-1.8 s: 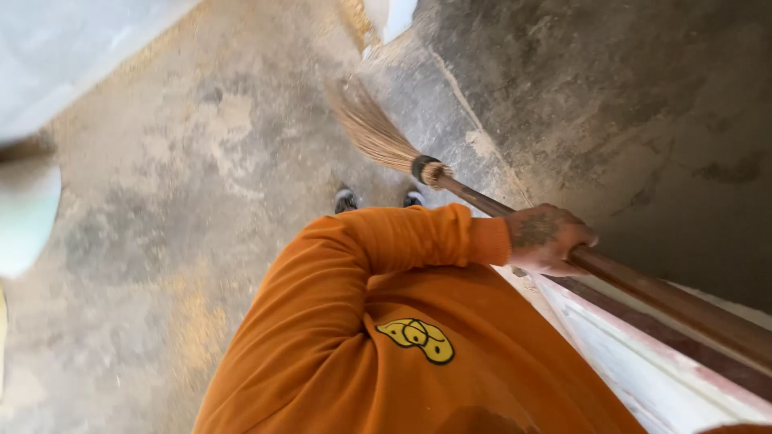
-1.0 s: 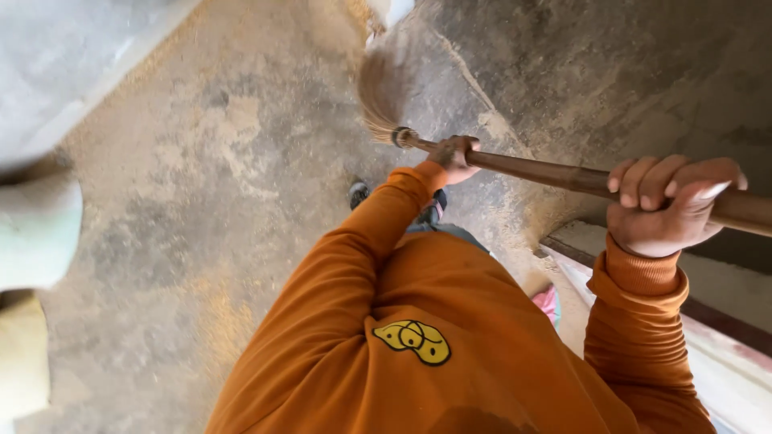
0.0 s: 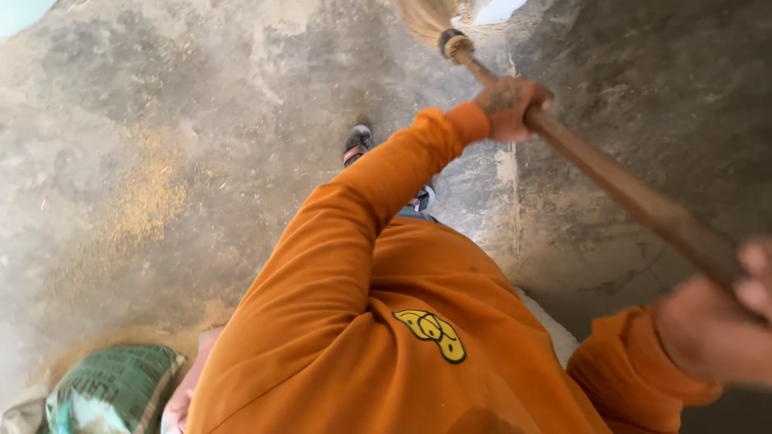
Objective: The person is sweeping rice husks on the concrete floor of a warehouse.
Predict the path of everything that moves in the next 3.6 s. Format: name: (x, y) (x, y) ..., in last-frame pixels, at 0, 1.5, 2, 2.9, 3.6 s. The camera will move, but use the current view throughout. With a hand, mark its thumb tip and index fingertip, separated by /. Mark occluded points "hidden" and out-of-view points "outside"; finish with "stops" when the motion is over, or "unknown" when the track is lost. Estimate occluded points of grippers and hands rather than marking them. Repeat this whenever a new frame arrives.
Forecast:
long wooden-handled straw broom: (545, 125) (526, 8) (462, 93) hidden (541, 190)
left hand: (536, 123)/(543, 106) (538, 92)/(505, 83) (448, 111)/(445, 99) (464, 114)/(470, 102) (514, 182)/(504, 169)
right hand: (747, 285)/(744, 282) outside (515, 200)/(509, 209) (629, 225)/(619, 227) (726, 379)/outside

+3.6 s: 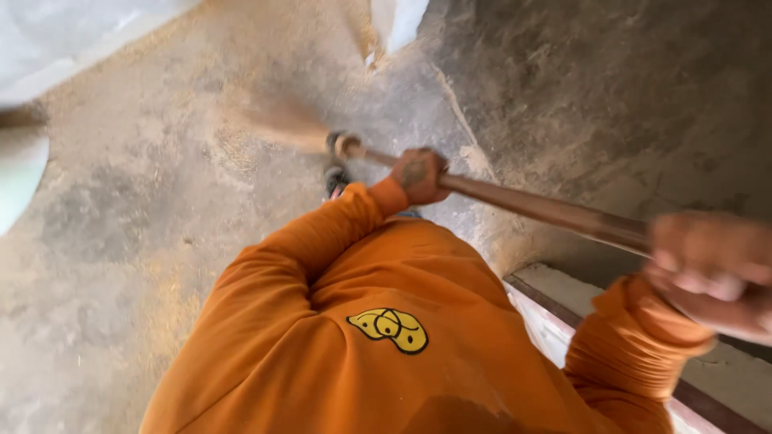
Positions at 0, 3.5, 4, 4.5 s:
long wooden-handled straw broom: (458, 184) (551, 132) (521, 123) (546, 40)
left hand: (451, 186)/(438, 179) (674, 146)/(645, 140) (512, 138)/(503, 131) (540, 66)/(527, 52)

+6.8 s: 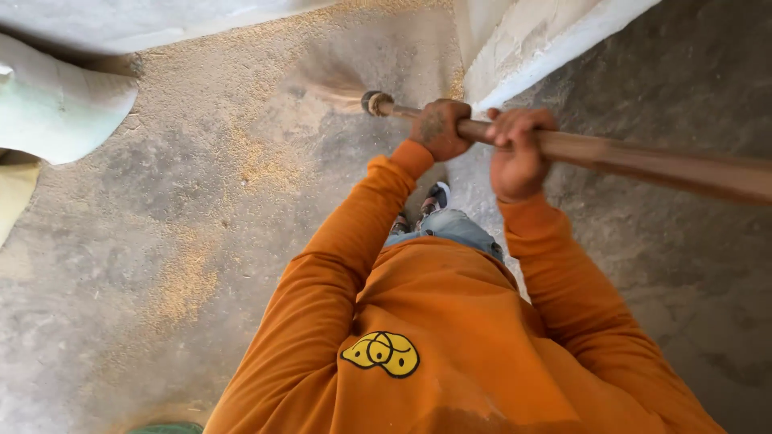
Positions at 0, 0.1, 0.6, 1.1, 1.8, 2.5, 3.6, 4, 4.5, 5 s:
long wooden-handled straw broom: (475, 130) (455, 125) (430, 152) (516, 122) (369, 75) (443, 54) (376, 18) (316, 41) outside outside
left hand: (473, 129)/(460, 126) (456, 131)/(449, 126) (427, 151)/(413, 152) (507, 137)/(499, 130) (369, 99)/(364, 95) (441, 83)/(437, 81) (393, 33)/(386, 32) (352, 62)/(351, 64) outside outside
right hand: (518, 124)/(518, 127) (480, 126)/(480, 134) (469, 141)/(471, 149) (631, 145)/(606, 155) (403, 45)/(404, 55) (477, 45)/(477, 42) outside outside outside outside

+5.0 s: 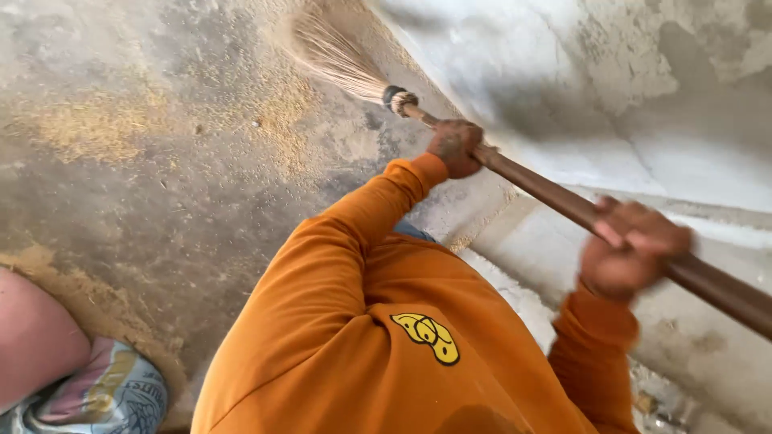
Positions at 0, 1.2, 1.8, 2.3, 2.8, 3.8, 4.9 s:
long wooden-handled straw broom: (495, 162) (424, 30) (420, 28) (341, 65) (451, 116) (497, 125) (281, 241)
left hand: (491, 155)/(472, 155) (428, 47)/(421, 49) (438, 29)/(415, 41) (352, 84)/(346, 79) (445, 119)/(434, 114) (486, 129)/(472, 123) (296, 225)/(296, 218)
right hand: (653, 238)/(642, 240) (523, 49)/(527, 47) (612, 88)/(587, 107) (388, 49)/(392, 60) (658, 233)/(660, 223) (674, 221)/(643, 222) (354, 316)/(357, 312)

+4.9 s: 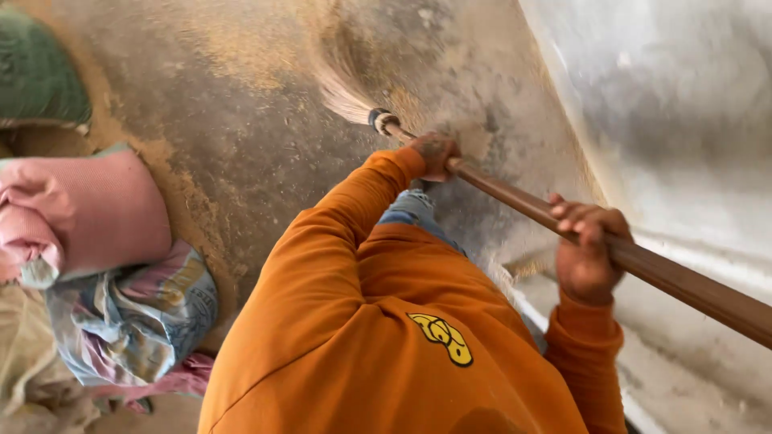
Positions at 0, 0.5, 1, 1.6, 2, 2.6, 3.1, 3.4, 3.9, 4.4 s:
long wooden-handled straw broom: (468, 174) (494, 280) (357, 216) (287, 155) (351, 310) (281, 315) (180, 236) (189, 319) (162, 210) (150, 187)
left hand: (450, 175)/(452, 169) (484, 276)/(484, 268) (367, 219)/(369, 213) (294, 153)/(299, 148) (360, 295)/(362, 283) (294, 304)/(296, 298) (197, 231)/(199, 224) (232, 309)/(239, 302) (204, 205)/(208, 205) (180, 182)/(185, 176)
right hand: (598, 239)/(584, 242) outside (380, 302)/(380, 304) (326, 221)/(325, 221) outside (295, 405)/(292, 405) (213, 358)/(198, 360) outside (110, 269)/(107, 272) (163, 301)/(155, 302)

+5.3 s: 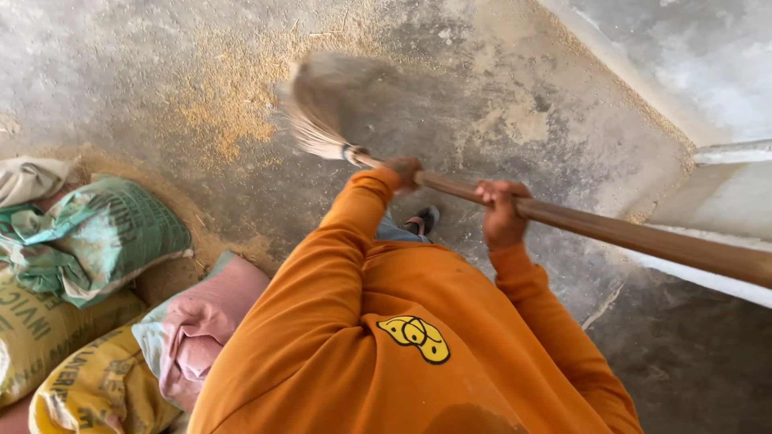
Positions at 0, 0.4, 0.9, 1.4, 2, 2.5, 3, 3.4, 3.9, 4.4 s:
long wooden-handled straw broom: (429, 180) (477, 169) (556, 196) (432, 62) (394, 44) (437, 28) (345, 27) (374, 51) (535, 191) (558, 256)
left hand: (416, 182)/(415, 182) (465, 172)/(460, 170) (538, 211)/(541, 208) (427, 93)/(428, 90) (398, 73)/(394, 72) (439, 58)/(441, 55) (347, 52)/(346, 53) (378, 78)/(368, 76) (510, 205)/(506, 197) (518, 245)/(518, 242)
right hand: (505, 188)/(505, 193) (623, 197)/(605, 212) (670, 285)/(653, 284) (491, 19)/(484, 42) (504, 14)/(497, 32) outside/(452, 1) outside (472, 18)/(470, 40) (639, 292)/(607, 293) (622, 313)/(614, 314)

